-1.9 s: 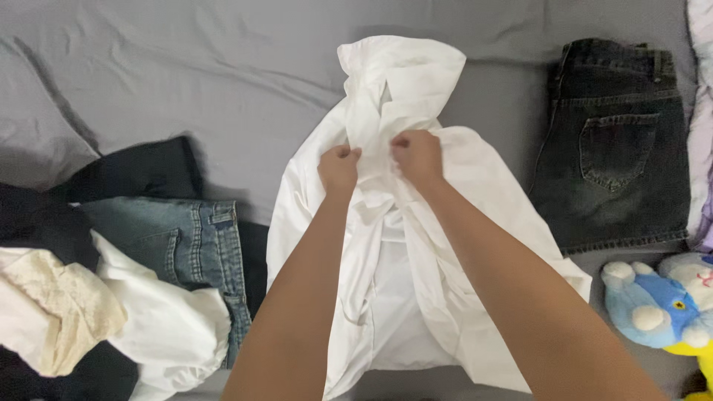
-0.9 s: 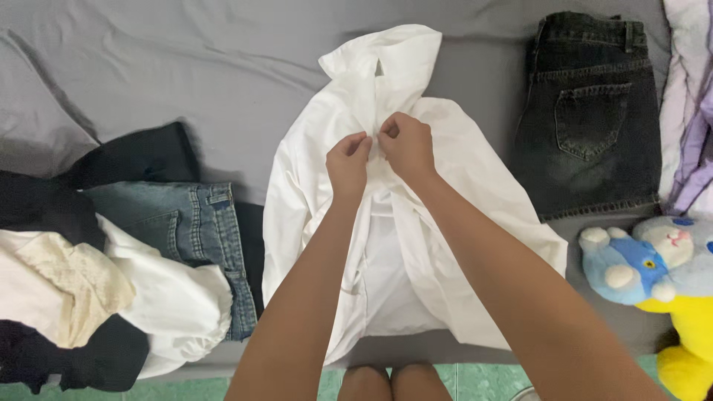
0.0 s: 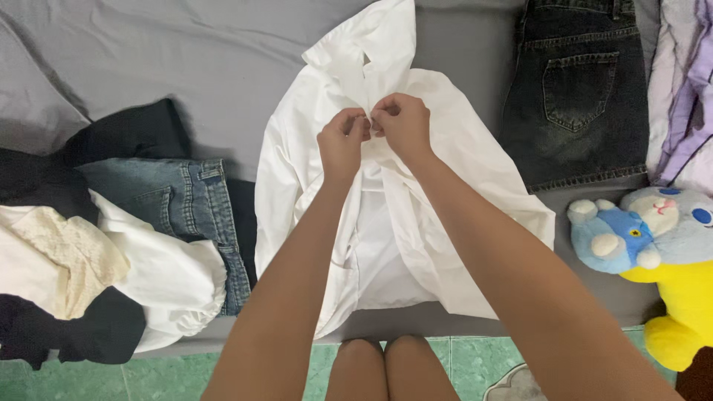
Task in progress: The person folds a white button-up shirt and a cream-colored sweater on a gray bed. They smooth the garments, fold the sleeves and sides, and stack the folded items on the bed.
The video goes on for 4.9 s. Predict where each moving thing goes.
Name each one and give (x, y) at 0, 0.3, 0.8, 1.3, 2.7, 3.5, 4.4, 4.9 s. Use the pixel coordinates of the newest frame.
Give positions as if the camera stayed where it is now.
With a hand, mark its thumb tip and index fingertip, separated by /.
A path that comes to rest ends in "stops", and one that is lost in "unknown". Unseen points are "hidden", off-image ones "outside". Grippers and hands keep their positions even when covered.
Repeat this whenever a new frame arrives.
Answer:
white button-up shirt: (379, 173) (378, 176) (385, 176) (387, 186) (392, 181) (413, 204) hidden hidden
left hand: (362, 117)/(366, 113) (367, 111)/(367, 107) (373, 104)/(372, 100) (369, 96)/(367, 95) (367, 174)/(360, 171) (395, 221)/(382, 208) unknown
right hand: (376, 111)/(375, 112) (379, 105)/(377, 106) (382, 97)/(386, 100) (379, 87)/(380, 98) (411, 158)/(415, 149) (410, 228)/(410, 220) unknown

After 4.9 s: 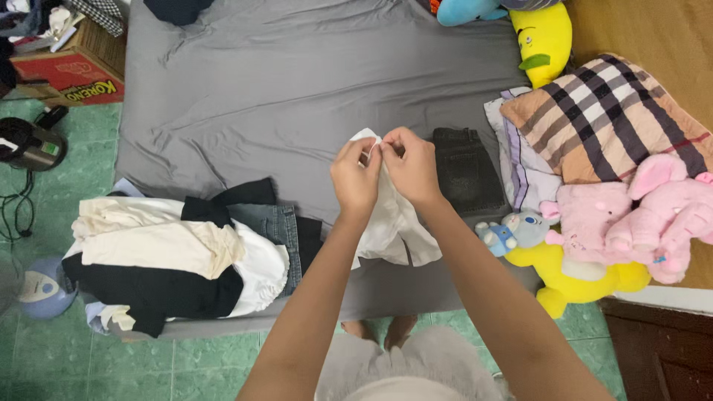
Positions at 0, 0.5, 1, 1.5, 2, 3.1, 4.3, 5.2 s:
white button-up shirt: (390, 212) (382, 214) (384, 232) (397, 242) (403, 245) (399, 233) (386, 239) (380, 243)
left hand: (378, 146)/(373, 139) (365, 150)/(364, 144) (381, 162)/(381, 154) (398, 174)/(390, 168) (399, 179)/(393, 172) (386, 156)/(395, 155) (396, 149)/(390, 161) (377, 185)/(377, 174)
right hand: (384, 145)/(386, 144) (378, 140)/(378, 141) (392, 159)/(390, 159) (404, 164)/(413, 154) (409, 171)/(414, 151) (411, 163)/(416, 146) (422, 170)/(419, 164) (391, 199)/(387, 194)

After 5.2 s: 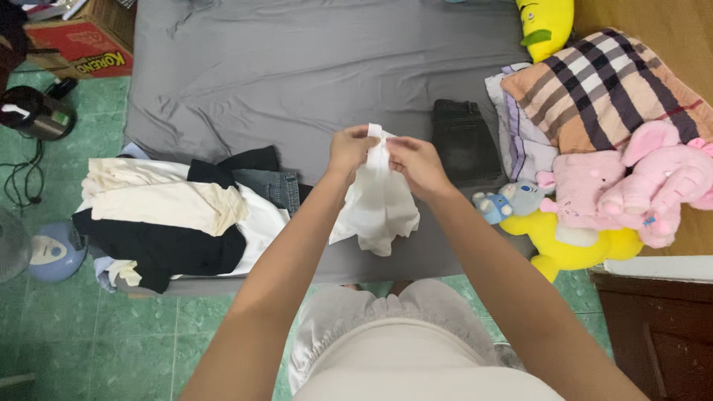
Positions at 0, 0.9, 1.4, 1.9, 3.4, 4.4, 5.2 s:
white button-up shirt: (379, 195) (389, 191) (392, 198) (391, 193) (390, 185) (399, 171) (406, 157)
left hand: (376, 140)/(375, 131) (396, 146)/(387, 121) (387, 138)/(390, 143) (390, 144)/(397, 137) (397, 110)/(399, 111) (404, 96)/(406, 101) (402, 121)/(398, 99)
right hand: (389, 149)/(386, 146) (407, 145)/(408, 142) (399, 144)/(400, 141) (403, 138)/(403, 136) (405, 113)/(398, 123) (419, 127)/(424, 117) (438, 87)/(430, 84)

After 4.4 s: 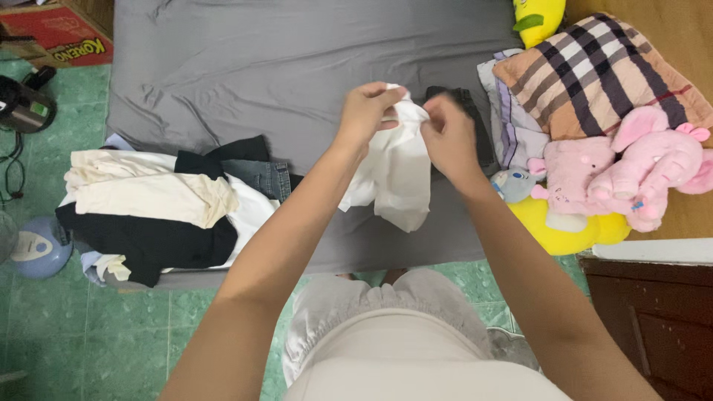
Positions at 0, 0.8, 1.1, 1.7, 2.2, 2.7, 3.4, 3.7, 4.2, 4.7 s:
white button-up shirt: (396, 165) (402, 151) (409, 157) (370, 160) (368, 154) (386, 165) (395, 177) (385, 176) (385, 181) (382, 183)
left hand: (399, 89)/(401, 94) (397, 114)/(393, 93) (380, 140)/(377, 130) (362, 66)/(361, 77) (379, 68)/(380, 61) (358, 123)/(345, 100) (369, 148)/(362, 141) (350, 148)/(351, 140) (386, 110)/(388, 121) (393, 119)/(389, 123)
right hand: (415, 120)/(420, 111) (434, 79)/(426, 77) (444, 78)/(434, 78) (413, 164)/(405, 158) (380, 134)/(388, 117) (408, 96)/(408, 99) (429, 98)/(431, 99) (438, 109)/(440, 106) (401, 123)/(388, 124) (387, 139)/(386, 144)

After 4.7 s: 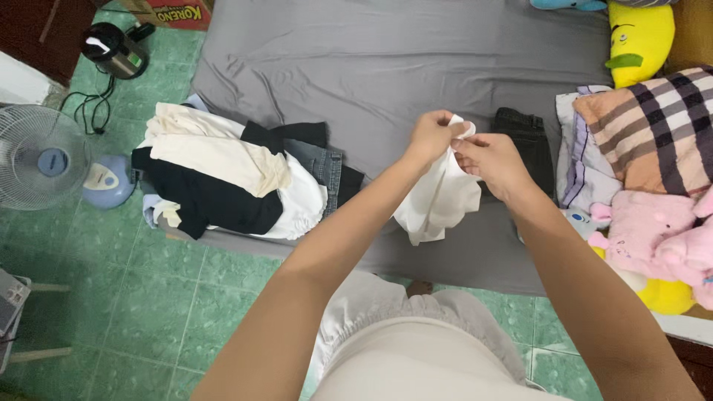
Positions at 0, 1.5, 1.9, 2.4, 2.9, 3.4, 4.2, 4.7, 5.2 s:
white button-up shirt: (441, 189) (447, 186) (447, 186) (451, 190) (458, 194) (456, 197) (450, 191) stops
left hand: (465, 127)/(460, 130) (458, 125)/(456, 122) (457, 127)/(455, 118) (462, 135)/(467, 121) (468, 140)/(473, 114) (471, 137)/(468, 130) (456, 131)/(460, 135) (455, 129)/(458, 128) (459, 133)/(463, 128)
right hand: (457, 145)/(454, 151) (475, 136)/(481, 139) (466, 137)/(464, 139) (474, 133)/(472, 133) (473, 123)/(462, 132) (478, 131)/(468, 132) stops

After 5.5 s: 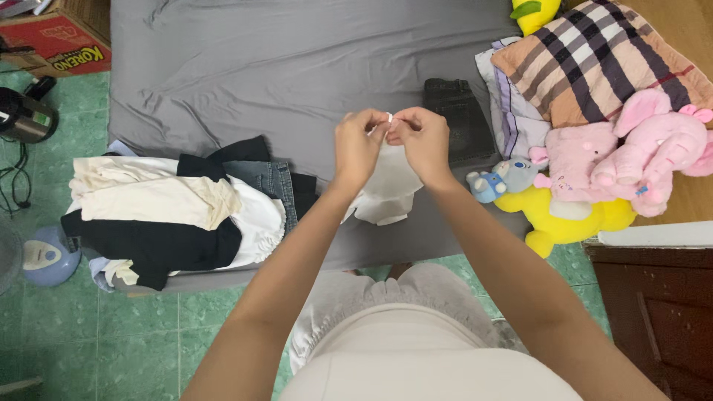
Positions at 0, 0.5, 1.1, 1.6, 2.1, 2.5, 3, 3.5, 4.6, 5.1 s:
white button-up shirt: (388, 180) (392, 180) (381, 177) (385, 176) (394, 170) (387, 160) (389, 123) (317, 156) (421, 120) (436, 101)
left hand: (386, 124)/(384, 117) (391, 131)/(388, 126) (388, 123)/(387, 120) (368, 120)/(378, 152) (367, 146)/(373, 117) (380, 225)/(386, 214) (368, 63)/(384, 54) outside/(324, 8) (277, 20)/outside (387, 144)/(373, 141)
right hand: (398, 121)/(392, 120) (398, 123)/(405, 113) (397, 123)/(406, 105) (397, 120)/(401, 101) (437, 105)/(426, 125) (409, 99)/(387, 99) (456, 82)/(451, 74) (398, 146)/(375, 131) outside outside

